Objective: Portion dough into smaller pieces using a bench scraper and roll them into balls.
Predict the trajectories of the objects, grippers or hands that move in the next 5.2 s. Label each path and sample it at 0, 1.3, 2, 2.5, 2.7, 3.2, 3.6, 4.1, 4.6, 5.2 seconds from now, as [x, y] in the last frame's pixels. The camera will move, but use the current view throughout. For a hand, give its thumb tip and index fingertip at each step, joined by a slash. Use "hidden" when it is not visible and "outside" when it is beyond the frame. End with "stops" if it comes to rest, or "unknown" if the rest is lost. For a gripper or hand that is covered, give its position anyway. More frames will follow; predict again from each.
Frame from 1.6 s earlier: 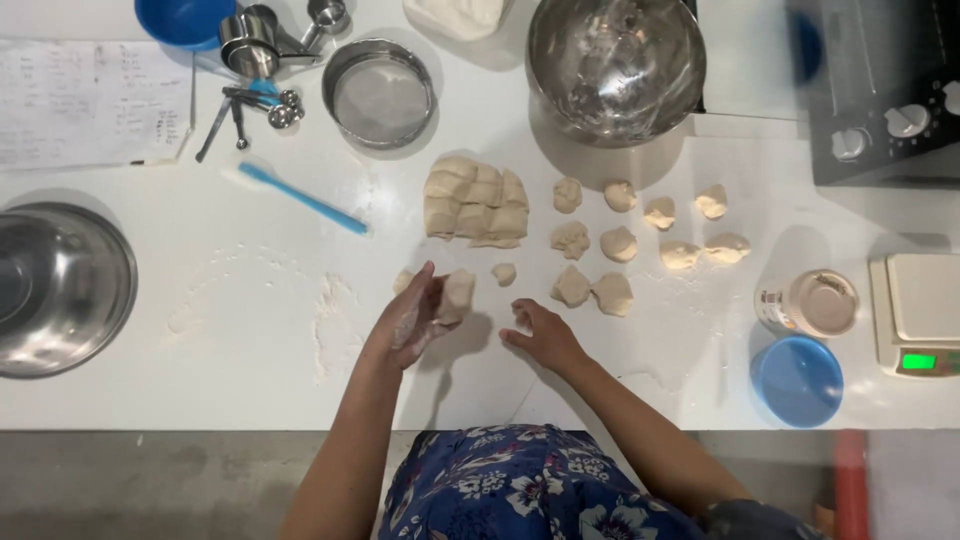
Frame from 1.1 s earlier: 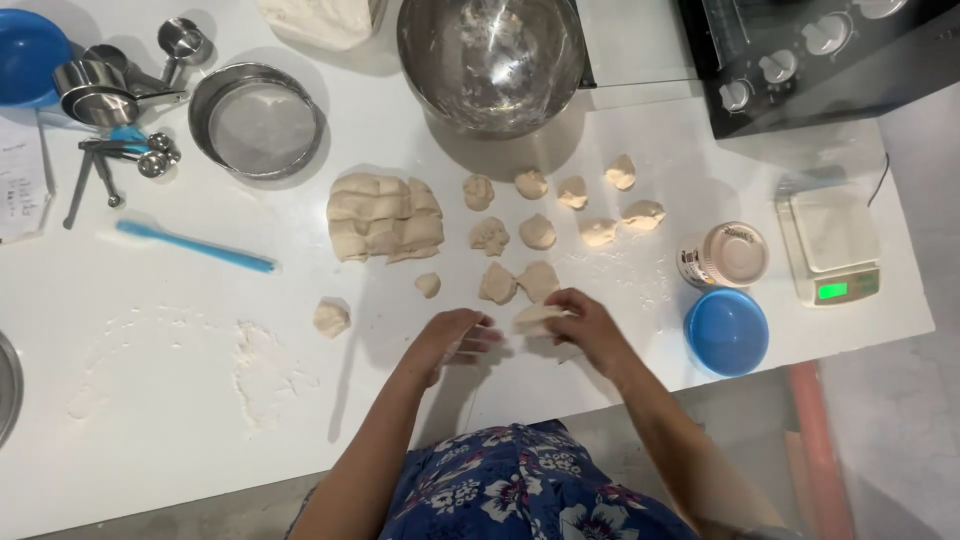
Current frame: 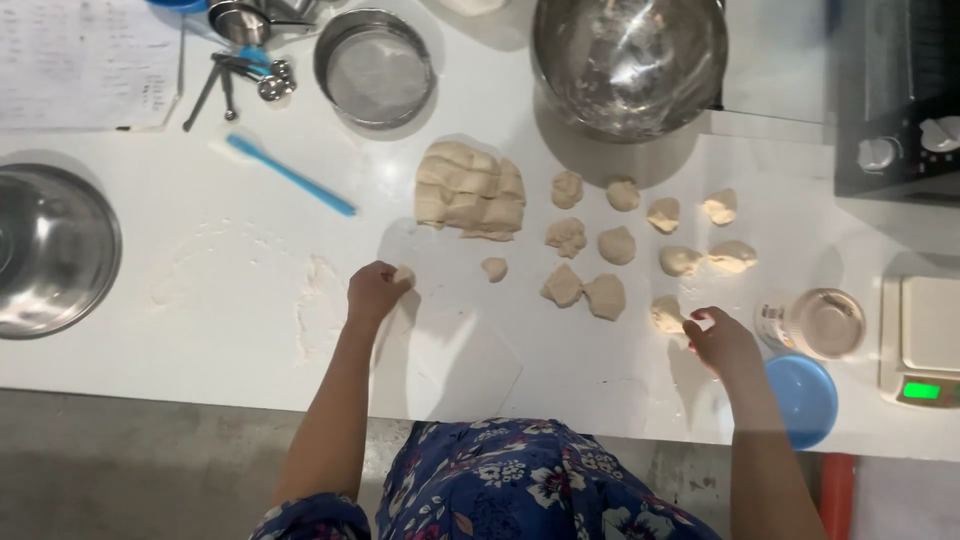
dough piece: [402, 276] [559, 294] [755, 305] [742, 310] [736, 312] [727, 312] [720, 313] [714, 311] [719, 308] [727, 308]
dough piece: [561, 285] [561, 285] [561, 285] [561, 285] [561, 285] [574, 281] [561, 283] [531, 283] [565, 290] [554, 284]
left hand: [406, 283]/[394, 274] [504, 289]/[515, 256] [496, 331]/[500, 315] [502, 355]/[502, 336] [486, 335]/[487, 314] [580, 304]/[585, 271] [567, 297]/[562, 277] [534, 306]/[525, 264] [576, 304]/[565, 288] [612, 364]/[610, 342]
right hand: [685, 326]/[694, 317] [573, 299]/[577, 276] [776, 332]/[778, 291] [749, 326]/[761, 293] [755, 325]/[759, 300] [786, 332]/[784, 320] [730, 328]/[738, 301] [712, 310]/[721, 292] [737, 300]/[742, 284] [663, 354]/[673, 360]

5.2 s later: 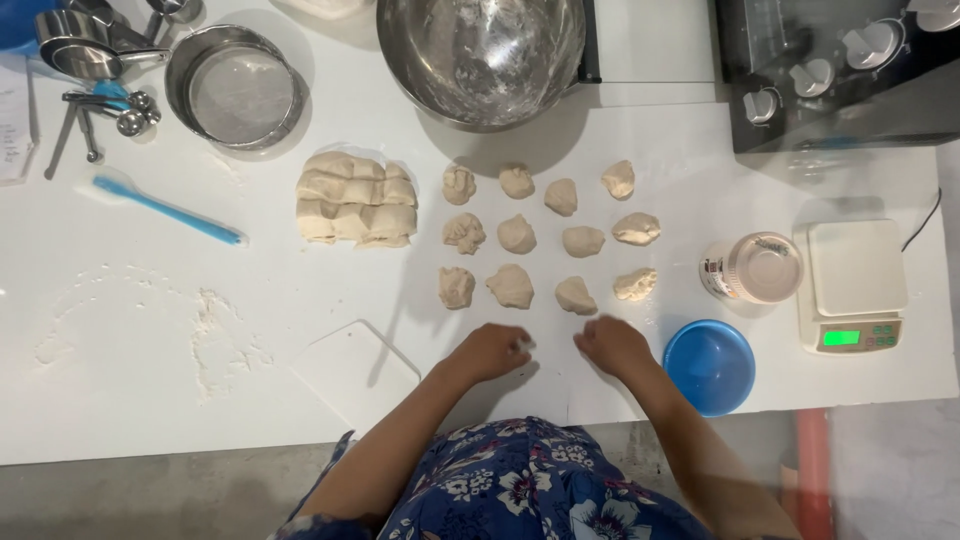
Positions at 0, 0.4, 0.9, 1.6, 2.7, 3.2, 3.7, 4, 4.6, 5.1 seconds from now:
white plastic bench scraper: [357, 375] [356, 402] [331, 400] [286, 280] hidden hidden hidden hidden hidden hidden
scored dough slab: [357, 199] [357, 199] [357, 199] [357, 199] [325, 189] [358, 186] stops
stretchy dough piece: hidden hidden hidden hidden [380, 175] [431, 333] [432, 333] [391, 329] [341, 297] [367, 291]
dough piece: hidden hidden hidden hidden hidden hidden hidden hidden [454, 335] [433, 350]
left hand: [521, 357]/[521, 335] [387, 387]/[345, 321] [361, 381]/[325, 327] [309, 219]/[286, 205] [188, 187]/[210, 183] [297, 337]/[299, 319] [410, 350]/[407, 309] [444, 366]/[457, 327] [375, 325]/[377, 301] [342, 325]/[322, 282]
right hand: [577, 339]/[590, 343] [531, 374]/[539, 369] [425, 330]/[423, 311] [365, 311]/[371, 272] [357, 184]/[371, 165] [510, 347]/[526, 328] [452, 375]/[453, 325] [460, 352]/[458, 337] [480, 349]/[481, 314] [442, 363]/[447, 334]

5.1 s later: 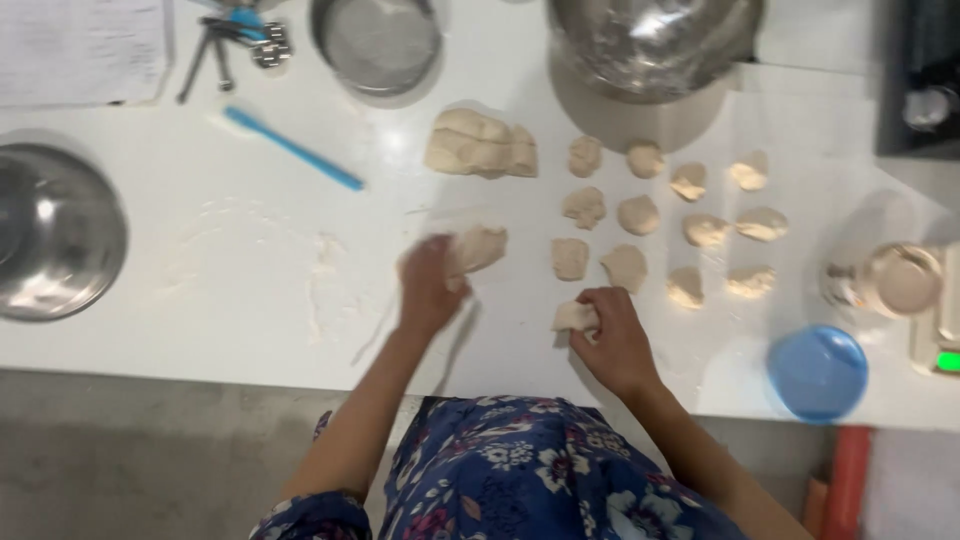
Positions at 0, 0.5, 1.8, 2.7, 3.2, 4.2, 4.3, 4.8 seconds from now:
white plastic bench scraper: hidden [345, 331] [333, 302] [564, 260] stops
stretchy dough piece: [470, 251] [468, 259] [468, 259] [476, 261] [609, 267] [683, 330] [651, 335] [652, 334]
dough piece: [574, 316] hidden [597, 324] [590, 320] stops
dough piece: hidden hidden hidden hidden [445, 240] [506, 307] [514, 306] [498, 305]
left hand: [463, 282]/[450, 236] [379, 300]/[363, 259] [331, 265]/[319, 245] [446, 262]/[448, 250] [443, 237]/[436, 221] [513, 315]/[516, 267] [522, 319]/[521, 266] [524, 335]/[499, 273]
right hand: [575, 331]/[581, 302] [507, 332]/[500, 281] [591, 339]/[593, 315] [500, 279]/[495, 268] [640, 298]/[632, 269] [695, 345]/[689, 321] [666, 345]/[659, 320] [691, 348]/[677, 326]

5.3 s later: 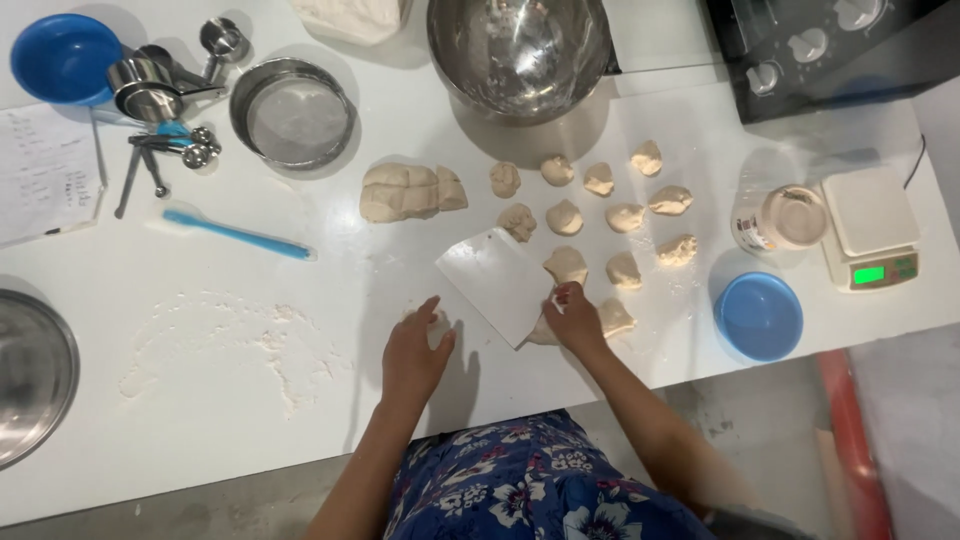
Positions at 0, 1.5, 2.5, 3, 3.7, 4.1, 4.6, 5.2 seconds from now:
white plastic bench scraper: [495, 282] [415, 275] stops
stretchy dough piece: [615, 316] [671, 337] [638, 320] [653, 315] stops
dough piece: [543, 332] [543, 332] [576, 334] [576, 328] [575, 316] [565, 308] hidden hidden
dough piece: [437, 326] [563, 318] [543, 331] [543, 331] [528, 331] [538, 327] [537, 337] [537, 337]
left hand: [452, 335]/[436, 298] [575, 321]/[566, 305] [612, 354]/[595, 318] [612, 344]/[610, 290] [559, 347]/[546, 305] [543, 353]/[524, 310] [438, 283]/[420, 261] [472, 245]/[477, 237]
right hand: [545, 302]/[560, 292] [693, 332]/[690, 321] [655, 339]/[647, 307] [666, 325]/[656, 294] [602, 307]/[602, 307] [552, 298]/[559, 290] [455, 209]/[440, 173] [525, 265]/[529, 241]

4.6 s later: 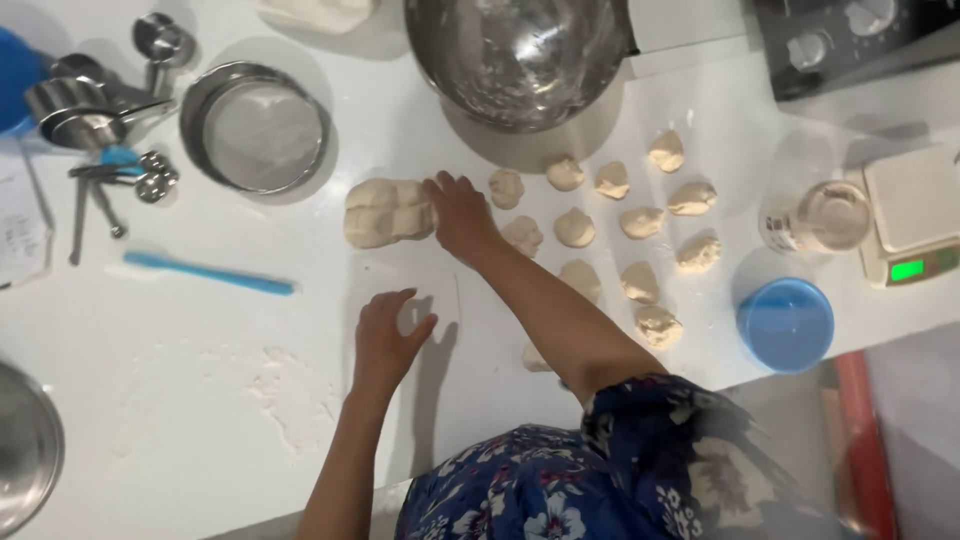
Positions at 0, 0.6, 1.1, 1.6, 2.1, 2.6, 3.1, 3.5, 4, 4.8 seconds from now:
white plastic bench scraper: [408, 305] [408, 305] [408, 305] [408, 305] [408, 305] [408, 305] [408, 305] [408, 305] [409, 293] [386, 216]
dough piece: [535, 357] [535, 357] [535, 357] [535, 357] [535, 357] [564, 340] [546, 346] stops
dough piece: hidden [525, 283] [721, 307] [711, 306] [721, 302] [724, 303] [724, 278] stops
left hand: [433, 319]/[412, 293] [470, 280]/[474, 264] [536, 313]/[532, 300] [482, 302]/[474, 290] [442, 313]/[433, 299] [572, 359]/[573, 330] [537, 370]/[533, 345] [474, 302]/[434, 267] [394, 298]/[379, 267] [344, 208]/[339, 175]
right hand: [447, 224]/[428, 184] [531, 308]/[534, 275] [699, 343]/[729, 309] [725, 340]/[735, 319] [745, 311]/[763, 305] [747, 299]/[768, 314] [763, 294]/[773, 278] [597, 265]/[594, 248] [423, 324]/[434, 254] [384, 193]/[403, 189]

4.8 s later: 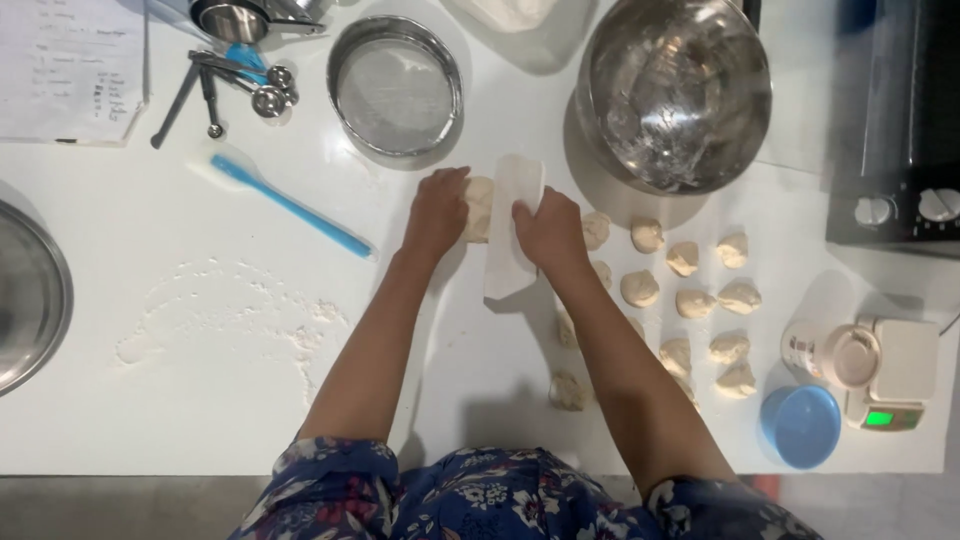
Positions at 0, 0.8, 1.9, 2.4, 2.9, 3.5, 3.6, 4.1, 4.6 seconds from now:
white plastic bench scraper: [513, 225] [501, 239] [505, 372] [467, 318] [535, 411] [553, 408] [546, 407] [473, 401] [473, 401]
scored dough slab: [478, 208] [483, 232] [513, 208] [513, 208] [513, 208] [513, 208] [513, 208] [525, 213] [516, 226]
dough piece: hidden hidden [452, 347] [475, 303] [497, 259] [579, 218] [588, 221] [568, 215] [568, 215]
dough piece: hidden hidden hidden hidden [518, 327] [518, 327] [518, 327] [497, 306] [568, 269]
left hand: [456, 199]/[465, 167] [480, 231]/[467, 212] [419, 362]/[406, 329] [476, 346]/[470, 327] [506, 278]/[498, 244] [588, 247]/[603, 212] [596, 241]/[603, 207] [528, 221]/[523, 185] [510, 242]/[502, 228]
right hand: [517, 203]/[529, 205] [508, 212]/[525, 216] [506, 344]/[519, 347] [466, 313]/[475, 319] [532, 395]/[547, 389] [542, 396]/[550, 370] [533, 398]/[537, 371] [504, 331]/[501, 296] [559, 325]/[571, 279]

